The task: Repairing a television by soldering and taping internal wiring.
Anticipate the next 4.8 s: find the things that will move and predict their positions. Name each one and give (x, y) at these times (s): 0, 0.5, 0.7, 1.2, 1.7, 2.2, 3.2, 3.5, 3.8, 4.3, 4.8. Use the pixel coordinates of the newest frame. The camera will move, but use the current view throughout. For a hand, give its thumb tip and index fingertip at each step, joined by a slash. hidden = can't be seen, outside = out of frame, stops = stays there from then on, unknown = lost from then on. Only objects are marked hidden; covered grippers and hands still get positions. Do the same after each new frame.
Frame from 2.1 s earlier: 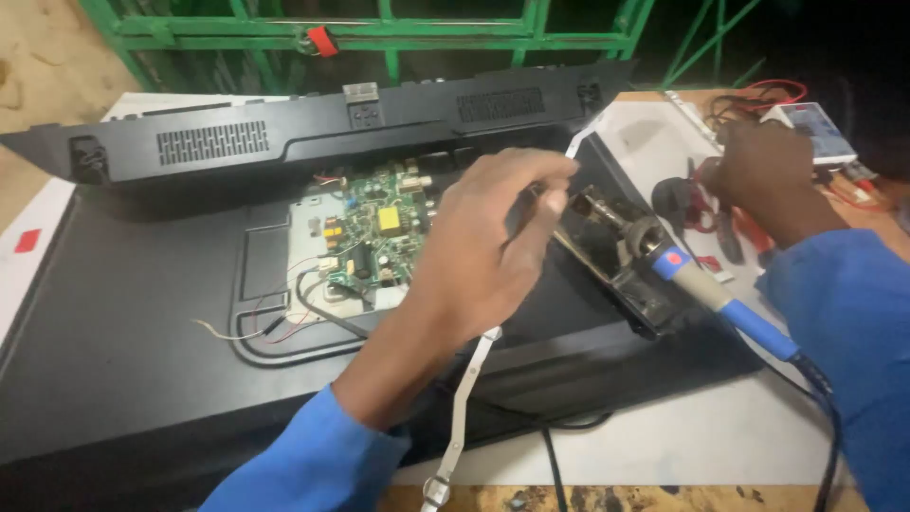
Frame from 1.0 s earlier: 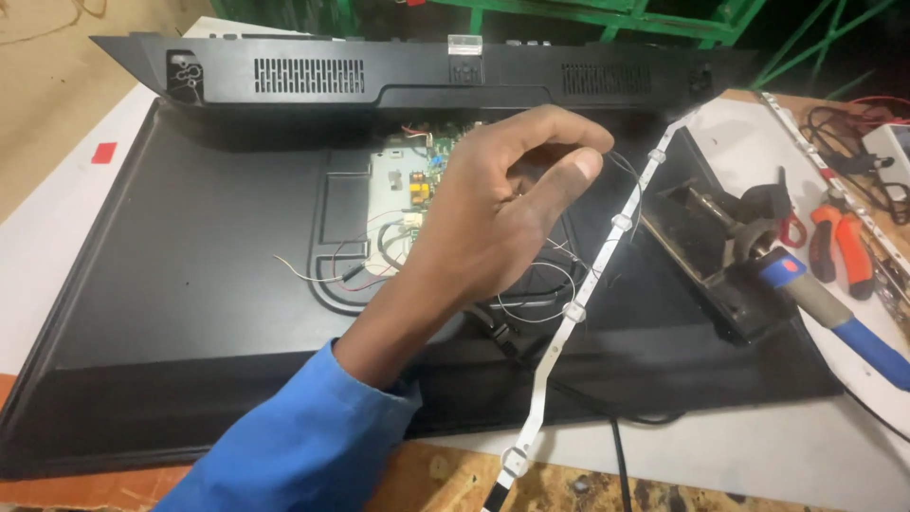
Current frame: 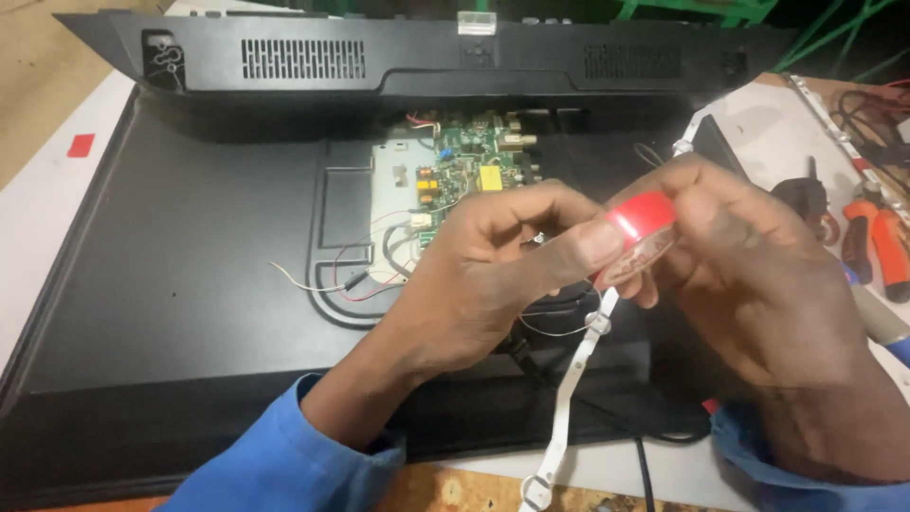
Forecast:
red electrical tape roll: (636, 238) (616, 191) (588, 182) (577, 187) (579, 193) (578, 187) (562, 211) (617, 244) (604, 250) (713, 264) (793, 239)
thin white wire: (555, 331) (599, 281) (570, 329) (563, 333) (572, 332) (561, 331) (612, 279) (596, 327) (590, 330) hidden hidden
thin dark wire: (647, 154) (669, 136) (663, 141) (646, 154) (651, 152) (649, 155) (711, 150) (694, 138) (700, 141) (779, 154) hidden
left hand: (616, 241)/(621, 270) (608, 241)/(600, 223) (593, 233)/(583, 230) (588, 236)/(574, 230) (590, 239)/(569, 241) (583, 236)/(563, 229) (581, 206)/(590, 209) (661, 268)/(635, 226) (673, 280)/(638, 230) (763, 242)/(716, 275) (815, 172)/(753, 236)
right hand: (692, 197)/(629, 227) (691, 181)/(699, 152) (607, 229)/(633, 183) (597, 224)/(637, 207) (595, 233)/(631, 216) (610, 209)/(641, 210) (753, 196)/(799, 200) (709, 182)/(667, 175) (652, 228)/(645, 251) (813, 252)/(762, 216) (813, 194)/(853, 236)

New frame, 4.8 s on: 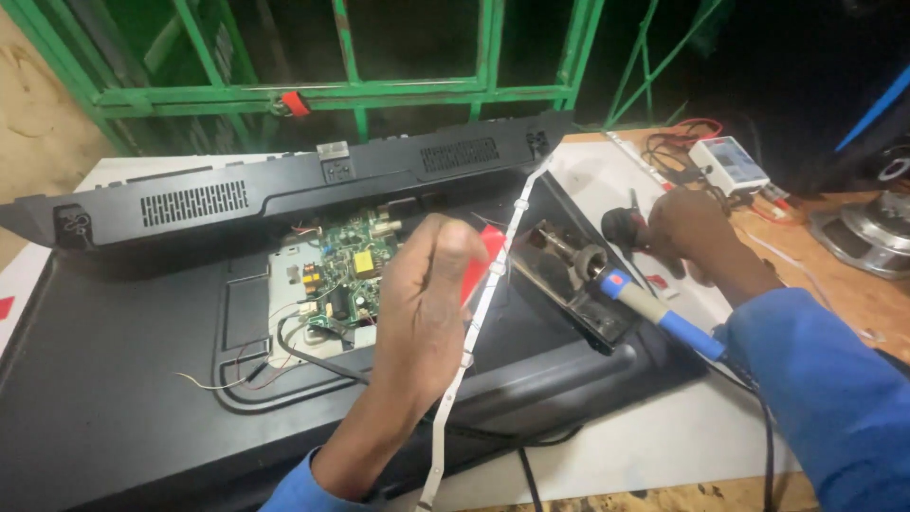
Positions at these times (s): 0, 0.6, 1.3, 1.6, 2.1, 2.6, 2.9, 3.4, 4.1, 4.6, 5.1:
red electrical tape roll: (476, 270) (453, 289) (452, 293) (446, 292) (331, 333) (261, 358) stops
red-handled scissors: (638, 222) (686, 184) (593, 321) (588, 311) (461, 263) (422, 253) stops
small piece of red tape: hidden hidden (474, 258) (469, 253) (412, 265) (357, 277) (401, 238) (416, 244) (437, 274) (428, 281) (427, 279)
thin white wire: hidden hidden hidden hidden (439, 321) (431, 314) stops
left hand: (450, 234)/(486, 270) (431, 241)/(493, 251) (422, 259)/(491, 243) (419, 253)/(489, 239) (297, 325)/(309, 314) (277, 328)/(361, 250) (323, 327)/(363, 222) (357, 327)/(379, 228) (412, 282)/(428, 296) stops
right hand: (634, 218)/(673, 243) (684, 195)/(693, 207) (640, 366)/(599, 323) (626, 348)/(603, 318) (481, 275)/(488, 264) (447, 229)/(436, 247) (430, 255)/(427, 254) (439, 242)/(439, 257) (439, 274)/(447, 280) (435, 282)/(443, 290) (430, 276)/(435, 287)

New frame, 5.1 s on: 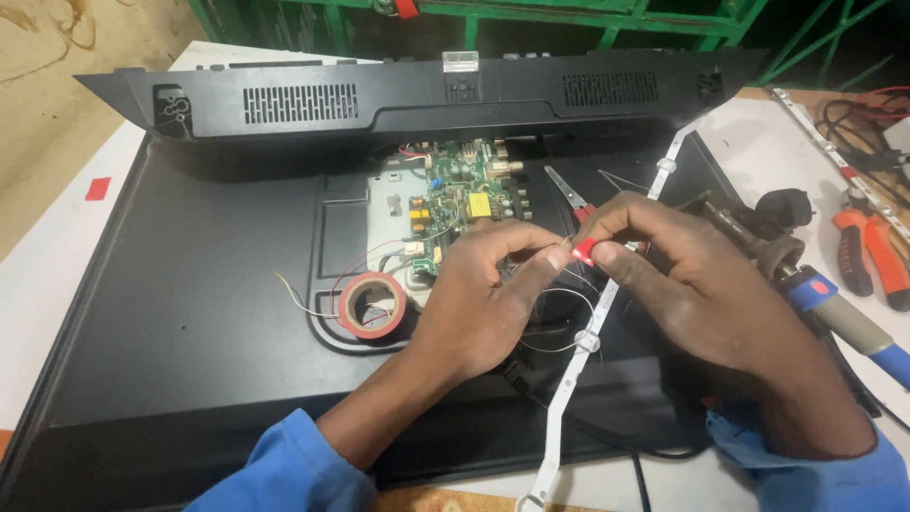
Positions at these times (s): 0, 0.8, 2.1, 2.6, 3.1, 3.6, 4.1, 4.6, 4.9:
small piece of red tape: (584, 250) (582, 251) (567, 249) (568, 255) (569, 261) (560, 244) (556, 236) hidden hidden
thin white wire: (576, 293) (578, 294) (574, 290) (569, 300) (575, 287) (566, 291) (571, 276) (566, 291) (558, 303)
left hand: (566, 250)/(573, 265) (577, 261)/(579, 271) (560, 256)/(548, 273) (565, 255)/(562, 274) (563, 251)/(555, 271) (552, 241)/(550, 268) (553, 244)/(548, 260) (548, 244)/(549, 264) (559, 257)/(552, 273)
right hand: (593, 249)/(583, 260) (583, 261)/(588, 266) (573, 251)/(582, 257) (572, 272)/(578, 275) (567, 264)/(572, 248) (568, 248)/(564, 261) (568, 243)/(574, 233) (559, 262)/(557, 262) (569, 261)/(557, 272)

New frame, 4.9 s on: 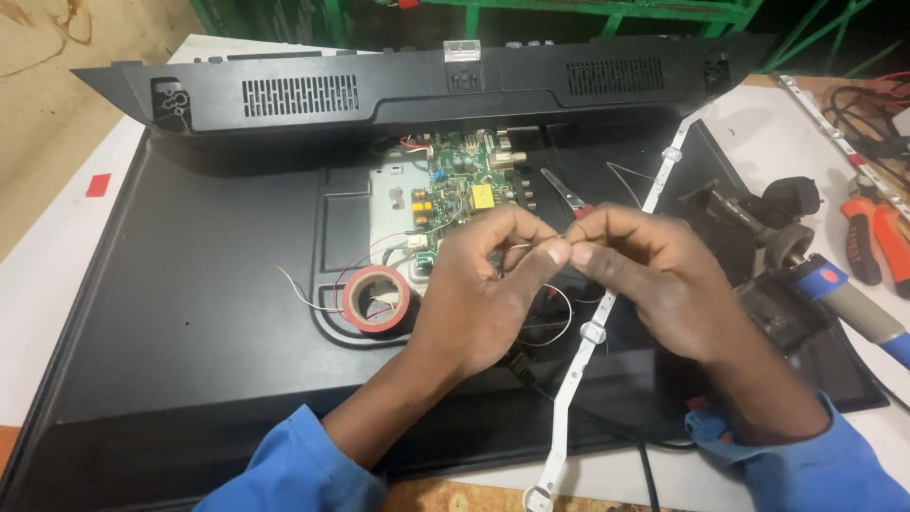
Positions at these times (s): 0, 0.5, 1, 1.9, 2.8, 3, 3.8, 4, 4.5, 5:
red-handled scissors: (579, 208) (579, 208) (579, 208) (579, 208) (570, 230) (563, 224) (587, 186) stops
small piece of red tape: hidden hidden hidden (542, 244) (494, 190) (493, 190) (494, 187) (491, 183) (489, 197) (491, 188)
thin white wire: (562, 294) (561, 292) (570, 295) (555, 280) (540, 280) (536, 279) (567, 258) (528, 277) (504, 281) (507, 236)
thin dark wire: (621, 171) (619, 171) (622, 171) (623, 170) (593, 187) (593, 187) (593, 187) (593, 187) (604, 179) (617, 171)
left hand: (562, 248)/(555, 264) (554, 238)/(556, 256) (574, 253)/(577, 263) (529, 224)/(533, 250) (474, 185)/(494, 190) (472, 184)/(489, 193) (469, 185)/(490, 188) (465, 180)/(484, 187) (467, 183)/(483, 188) (462, 185)/(473, 186)
right hand: (573, 252)/(560, 263) (560, 254)/(557, 239) (574, 263)/(566, 257) (674, 191)/(656, 189) (574, 255)/(597, 215) (571, 258)/(565, 225) (628, 262)/(613, 275) (651, 214)/(638, 252) (589, 265)/(583, 216) (706, 149)/(672, 173)

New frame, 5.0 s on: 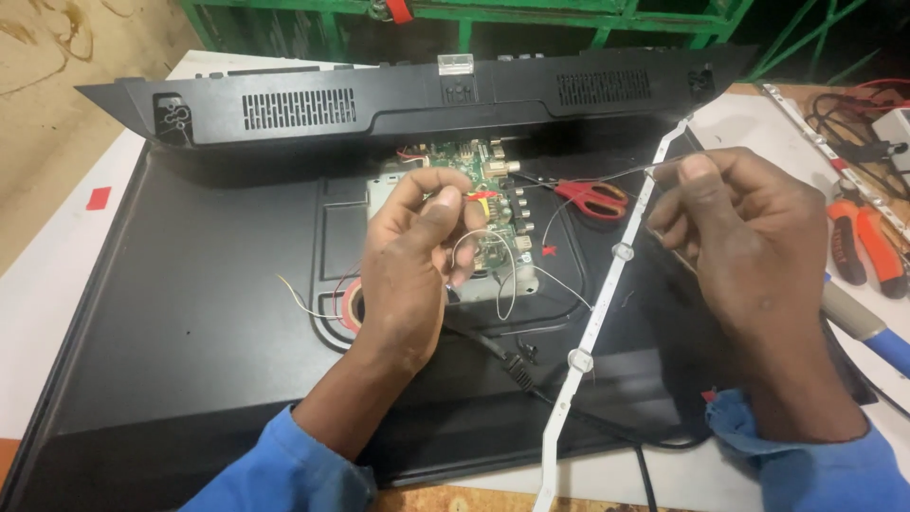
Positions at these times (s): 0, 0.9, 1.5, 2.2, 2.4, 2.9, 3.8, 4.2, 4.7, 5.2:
small piece of red tape: (483, 196) (492, 193) (530, 211) (540, 215) (540, 211) (536, 220) hidden hidden (523, 259) (565, 258)
thin white wire: (499, 242) (535, 285) (580, 223) (606, 195) (611, 191) (593, 224) (533, 311) (534, 317) (534, 312) (531, 307)
thin dark wire: (604, 178) (640, 206) (637, 188) (633, 168) (633, 168) (631, 173) (626, 182) stops
left hand: (455, 194)/(466, 194) (462, 192)/(477, 183) (503, 252)/(491, 138) (519, 242)/(498, 145) (517, 239)/(499, 147) (512, 220)/(506, 169) (536, 238)/(539, 235) (541, 248)/(533, 252) (518, 216)/(528, 231) (539, 253)/(544, 260)
right hand: (687, 156)/(656, 179) (660, 176)/(668, 160) (624, 208)/(615, 202) (651, 191)/(637, 197) (662, 184)/(648, 189) (635, 216)/(620, 220) (550, 257)/(556, 257) (543, 266)/(556, 276) (562, 256)/(570, 272) (574, 237)/(563, 247)

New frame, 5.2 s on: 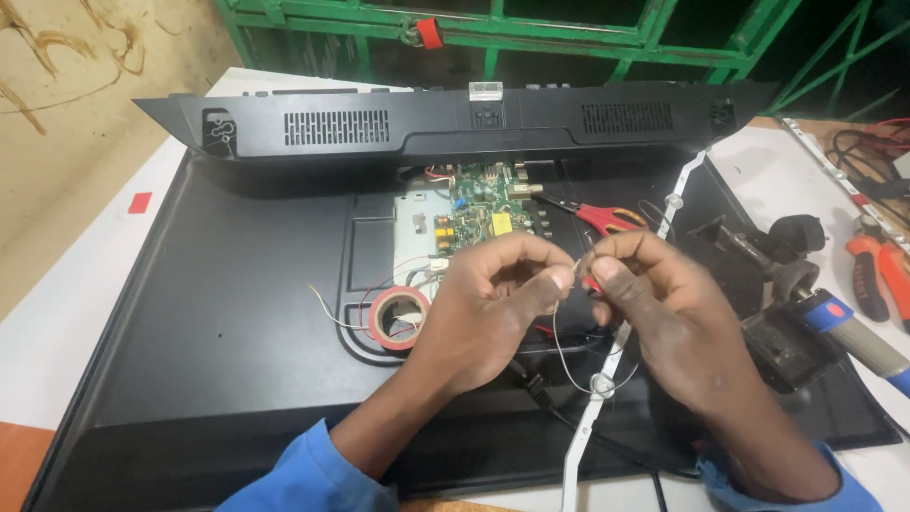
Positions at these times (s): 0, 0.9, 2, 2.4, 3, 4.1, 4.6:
small piece of red tape: (590, 283) (572, 290) (567, 314) (562, 316) hidden hidden (576, 309)
thin white wire: (556, 330) (547, 338) (557, 353) (562, 353) (575, 341) (573, 353) (584, 348)
left hand: (568, 277)/(571, 285) (565, 266)/(569, 275) (572, 294)/(569, 304) (563, 295)/(561, 313) (572, 292)/(572, 296) (566, 303)/(568, 309) (569, 290)/(576, 286)
right hand: (600, 263)/(587, 271) (585, 280)/(573, 301) (602, 303)/(582, 287) (614, 305)/(581, 284) (590, 289)/(589, 292) (599, 288)/(601, 307) (654, 249)/(645, 290)

